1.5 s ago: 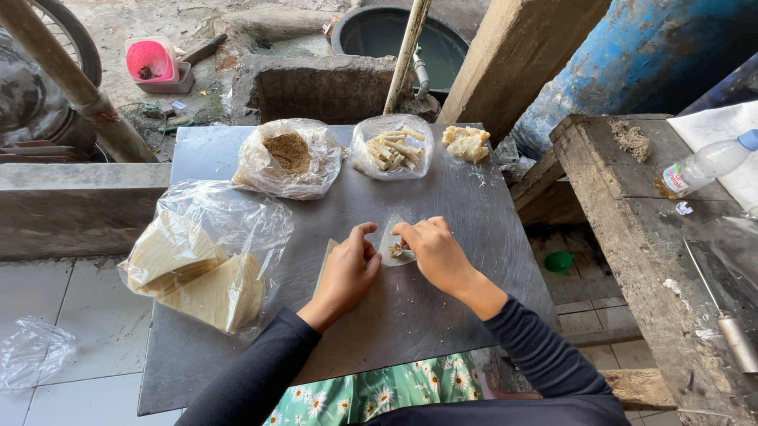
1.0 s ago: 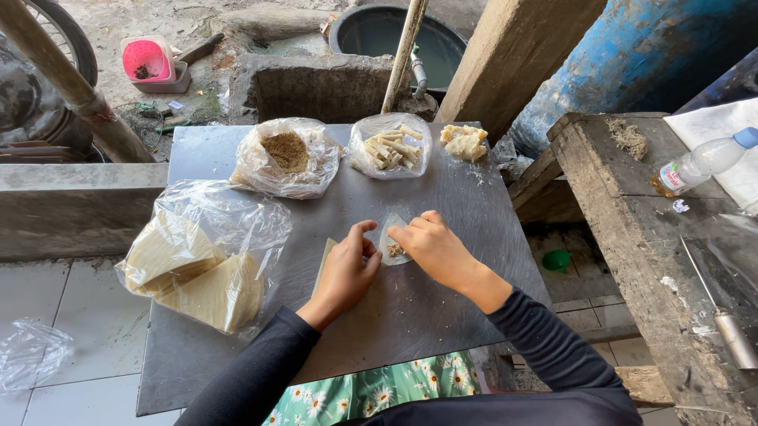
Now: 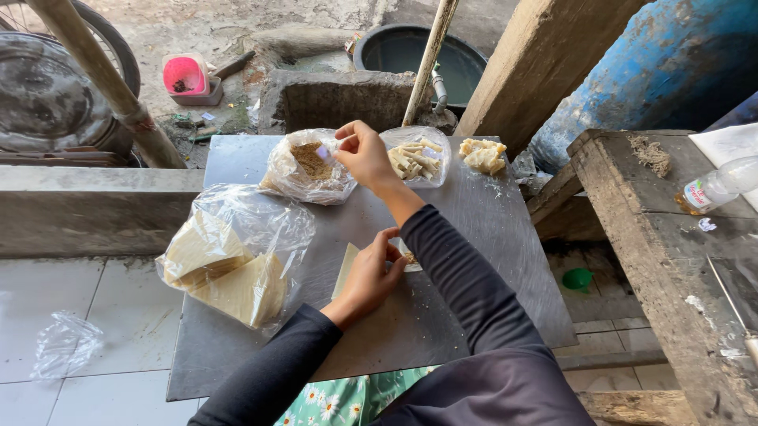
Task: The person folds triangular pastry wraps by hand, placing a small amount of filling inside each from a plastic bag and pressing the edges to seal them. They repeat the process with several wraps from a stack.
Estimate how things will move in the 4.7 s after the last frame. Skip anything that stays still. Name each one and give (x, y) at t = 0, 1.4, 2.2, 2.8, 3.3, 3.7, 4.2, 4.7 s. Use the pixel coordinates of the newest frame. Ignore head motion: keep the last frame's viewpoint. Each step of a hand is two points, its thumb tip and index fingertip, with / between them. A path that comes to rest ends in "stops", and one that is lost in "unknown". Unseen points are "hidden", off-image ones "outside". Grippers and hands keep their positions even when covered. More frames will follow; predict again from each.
triangular pastry wrapper: (409, 257) (414, 247) (419, 251) (425, 246) (412, 235) (419, 246) (413, 239) (414, 235)
left hand: (403, 260)/(397, 231) (408, 264)/(411, 233) (407, 262)/(420, 241) (419, 259)/(421, 236) (423, 253)/(403, 220) (414, 255)/(415, 231) (413, 247)/(393, 217) (411, 241)/(405, 220)
right hand: (333, 153)/(336, 138) (421, 253)/(425, 225) (418, 256)/(414, 220) (427, 253)/(423, 222) (414, 257)/(412, 215) (426, 246)/(421, 215) (418, 246)/(427, 208) (421, 242)/(424, 215)

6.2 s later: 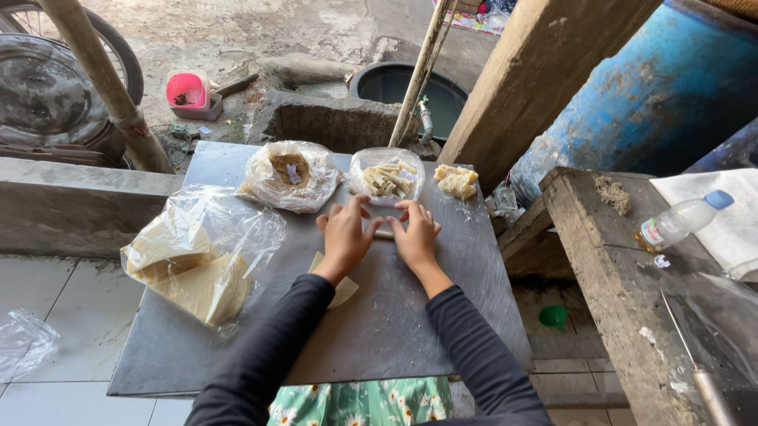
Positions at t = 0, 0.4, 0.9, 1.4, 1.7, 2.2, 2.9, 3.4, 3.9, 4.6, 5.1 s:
triangular pastry wrapper: (383, 233) (380, 224) (382, 227) (381, 219) (381, 218) (410, 197) hidden hidden hidden hidden hidden
triangular pastry wrapper: (339, 288) (339, 288) (339, 288) (339, 288) (339, 288) (339, 288) (325, 279) (400, 260) (412, 287) (400, 273) (396, 275)
left hand: (380, 224)/(369, 200) (371, 224)/(375, 209) (373, 225)/(374, 205) (366, 220)/(362, 198) (369, 219)/(364, 197) (341, 216)/(335, 218) (334, 290)/(341, 266) (392, 267)/(405, 245) (399, 286)/(395, 261) (381, 275)/(377, 247) (382, 276)/(376, 246)
right hand: (388, 220)/(398, 207) (396, 228)/(382, 210) (395, 230)/(390, 200) (391, 219)/(400, 192) (384, 221)/(395, 192) (417, 204)/(427, 189) (441, 188)/(447, 170) (488, 221)/(477, 194) (477, 212)/(465, 198) (435, 235)/(420, 239) (391, 245)/(391, 243)

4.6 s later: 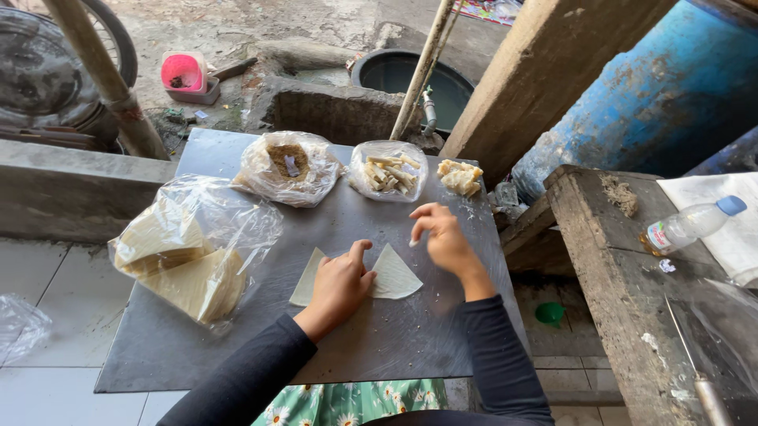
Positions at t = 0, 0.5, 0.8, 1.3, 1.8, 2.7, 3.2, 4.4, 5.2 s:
small white scoop: (291, 164) (291, 164) (291, 164) (291, 164) (291, 164) (291, 164) (286, 166) hidden (317, 169)
left hand: (373, 274)/(369, 245) (374, 276)/(368, 244) (375, 277)/(367, 243) (374, 276)/(368, 243) (374, 276)/(367, 242) (375, 277)/(369, 244) (373, 262)/(365, 268) (376, 266)/(368, 270) (376, 288)/(372, 259)
right hand: (430, 235)/(415, 239) (385, 243)/(385, 242) (407, 255)/(386, 250) (417, 250)/(394, 239) (397, 262)/(384, 242) (328, 168)/(323, 149) (297, 173)/(294, 151) (294, 174)/(287, 151) (327, 177)/(340, 153)

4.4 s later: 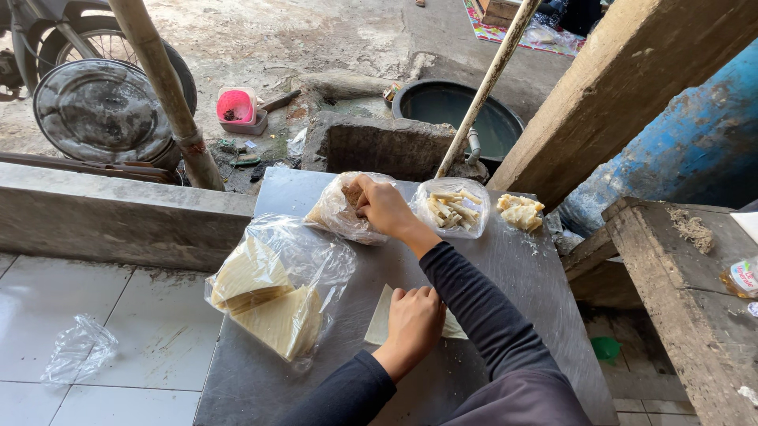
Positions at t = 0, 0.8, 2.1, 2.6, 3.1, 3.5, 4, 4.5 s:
triangular pastry wrapper: (454, 325) (453, 315) (457, 307) (462, 310) (451, 323) (464, 310) (467, 313) (461, 305)
small white scoop: hidden (393, 209) hidden (465, 276) (361, 202) stops
left hand: (443, 303)/(435, 306) (444, 325)/(439, 295) (442, 319)/(436, 279) (434, 309)/(439, 279) (448, 318)/(443, 293) (452, 319)/(452, 281) (455, 321)/(458, 284) (451, 317)/(458, 286)
right hand: (360, 209)/(354, 187) (398, 214)/(410, 191) (467, 314)/(463, 306) (473, 278)/(473, 254) (367, 192)/(369, 176) (484, 267)/(487, 250) (487, 319)/(493, 295) (469, 314)/(477, 289)

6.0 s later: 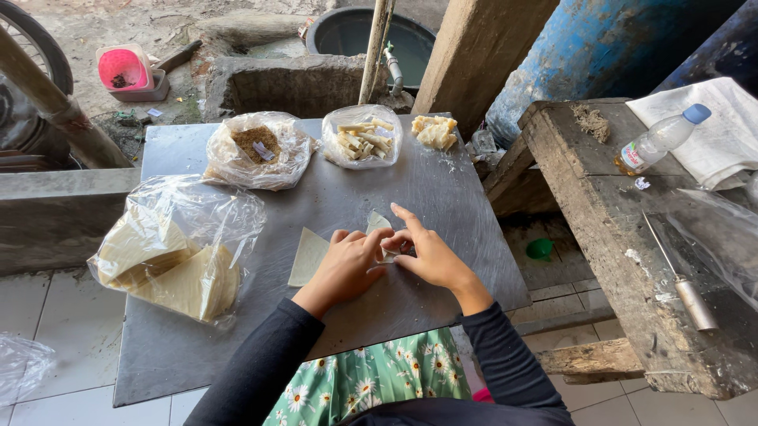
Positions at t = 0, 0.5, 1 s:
left hand: (380, 265)/(390, 237) (378, 260)/(391, 237) (378, 249)/(382, 227)

